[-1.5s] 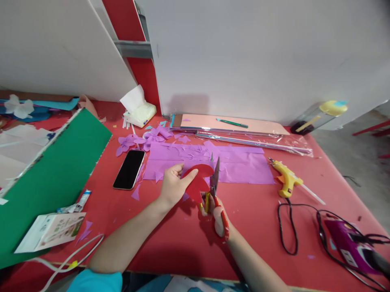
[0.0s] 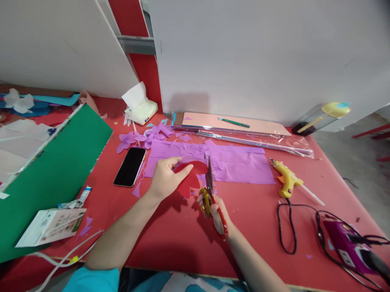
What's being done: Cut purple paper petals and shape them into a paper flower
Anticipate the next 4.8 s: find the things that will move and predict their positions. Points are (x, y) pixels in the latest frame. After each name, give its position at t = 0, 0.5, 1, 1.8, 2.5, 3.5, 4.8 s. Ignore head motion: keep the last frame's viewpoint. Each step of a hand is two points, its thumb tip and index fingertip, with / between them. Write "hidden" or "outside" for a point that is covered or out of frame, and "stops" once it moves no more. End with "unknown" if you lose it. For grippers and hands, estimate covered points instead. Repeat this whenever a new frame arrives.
red and yellow handled scissors: (211, 195) (210, 195) (208, 193) (206, 191) (203, 196) stops
red paper petal-shaped cutout: (190, 178) (188, 177) (184, 177) (173, 174) (179, 180) (185, 181) (179, 182)
left hand: (193, 167)/(187, 172) (190, 166)/(185, 168) (188, 167)/(181, 170) (180, 162)/(174, 161) (184, 170)/(183, 164) (189, 170)/(187, 164) (185, 172)/(187, 158)

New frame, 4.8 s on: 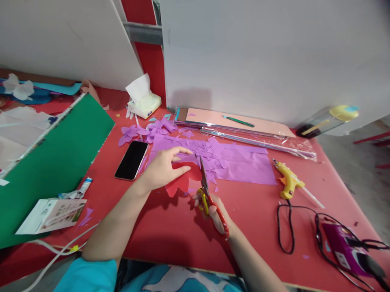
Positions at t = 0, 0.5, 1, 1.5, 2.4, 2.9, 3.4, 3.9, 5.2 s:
right hand: (214, 207)/(194, 200) (210, 207)/(194, 205) (202, 204)/(199, 207) (211, 201)/(198, 193) (219, 214)/(195, 193) (222, 212)/(196, 195) (217, 216)/(196, 192) (217, 216)/(195, 198) (216, 210)/(194, 205)

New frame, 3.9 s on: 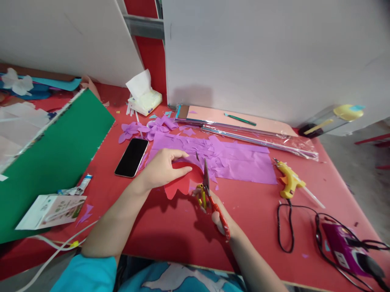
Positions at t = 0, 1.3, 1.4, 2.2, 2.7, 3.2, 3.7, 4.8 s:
red and yellow handled scissors: (208, 193) (206, 194) (206, 194) (204, 193) (203, 192) (202, 195) (217, 189) (240, 193)
red paper petal-shaped cutout: (183, 178) (180, 178) (180, 178) (175, 176) (173, 175) (170, 177) (180, 184) (201, 187)
left hand: (190, 168)/(191, 158) (189, 168)/(189, 157) (189, 168)/(189, 158) (183, 168)/(186, 151) (181, 167)/(185, 150) (181, 168)/(186, 146) (190, 178)/(199, 154) (206, 179)/(205, 176)
right hand: (218, 215)/(195, 196) (216, 209)/(194, 203) (215, 208)/(194, 204) (207, 206)/(196, 208) (197, 205)/(202, 210) (208, 205)/(194, 207) (208, 200)/(205, 196) (213, 189)/(221, 188)

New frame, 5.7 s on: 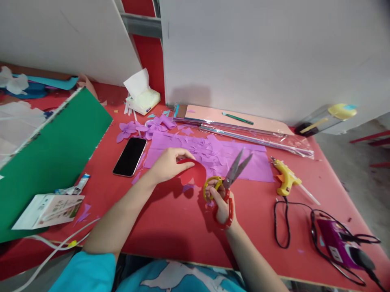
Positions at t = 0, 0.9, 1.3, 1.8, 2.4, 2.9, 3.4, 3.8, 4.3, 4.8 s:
red and yellow handled scissors: (225, 187) (207, 191) (209, 190) (212, 190) (211, 190) (210, 190) (210, 191) (210, 189) stops
red paper petal-shaped cutout: (191, 174) (187, 170) (191, 171) (195, 172) (193, 171) (191, 171) (190, 171) (189, 170) (185, 167) (183, 170)
left hand: (195, 164)/(195, 162) (188, 159)/(189, 156) (191, 162)/(193, 159) (194, 161)/(195, 159) (193, 161)/(193, 158) (190, 160)/(192, 158) (190, 160)/(191, 157) (190, 160)/(191, 157) (186, 159)/(186, 155) (185, 161)/(181, 156)
right hand: (210, 187)/(209, 185) (213, 204)/(194, 192) (217, 202)/(195, 192) (220, 201)/(196, 192) (218, 199)/(197, 196) (215, 199)/(197, 199) (215, 200)/(197, 200) (211, 201)/(200, 204) (210, 192)/(200, 197) (225, 193)/(197, 194)

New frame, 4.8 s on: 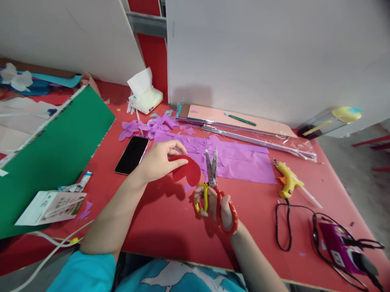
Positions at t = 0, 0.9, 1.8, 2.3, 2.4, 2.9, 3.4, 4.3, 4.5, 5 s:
red and yellow handled scissors: (213, 187) (206, 193) (208, 192) (206, 192) (205, 192) stops
red paper petal-shaped cutout: (185, 170) (187, 174) (191, 173) (187, 174) (186, 174) (183, 174) (180, 175) (182, 178) stops
left hand: (187, 161)/(183, 156) (187, 164)/(186, 150) (190, 164)/(189, 152) (188, 163)/(187, 152) (186, 164)/(187, 152) (183, 164)/(185, 151) (183, 165)/(183, 152) (186, 169)/(188, 157) stops
right hand: (227, 194)/(199, 194) (219, 208)/(194, 199) (221, 206)/(196, 200) (216, 206)/(195, 203) (214, 205)/(195, 204) (210, 205)/(206, 212) (211, 206)/(198, 212) (214, 208)/(199, 210) stops

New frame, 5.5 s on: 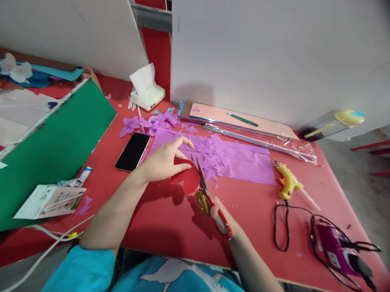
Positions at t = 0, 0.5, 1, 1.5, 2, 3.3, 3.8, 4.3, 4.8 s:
red and yellow handled scissors: (204, 193) (204, 192) (204, 193) (203, 192) hidden (223, 185) (208, 193) stops
red paper petal-shaped cutout: (186, 175) (185, 175) (185, 176) (183, 175) (182, 174) (197, 186) (190, 181) (193, 183) (192, 184)
left hand: (190, 166)/(192, 150) (190, 166)/(192, 150) (189, 167)/(191, 152) (188, 167)/(190, 152) (188, 166)/(190, 151) (201, 176)/(203, 177) (194, 168)/(194, 167) (196, 170)/(197, 171) (193, 171)/(196, 171)

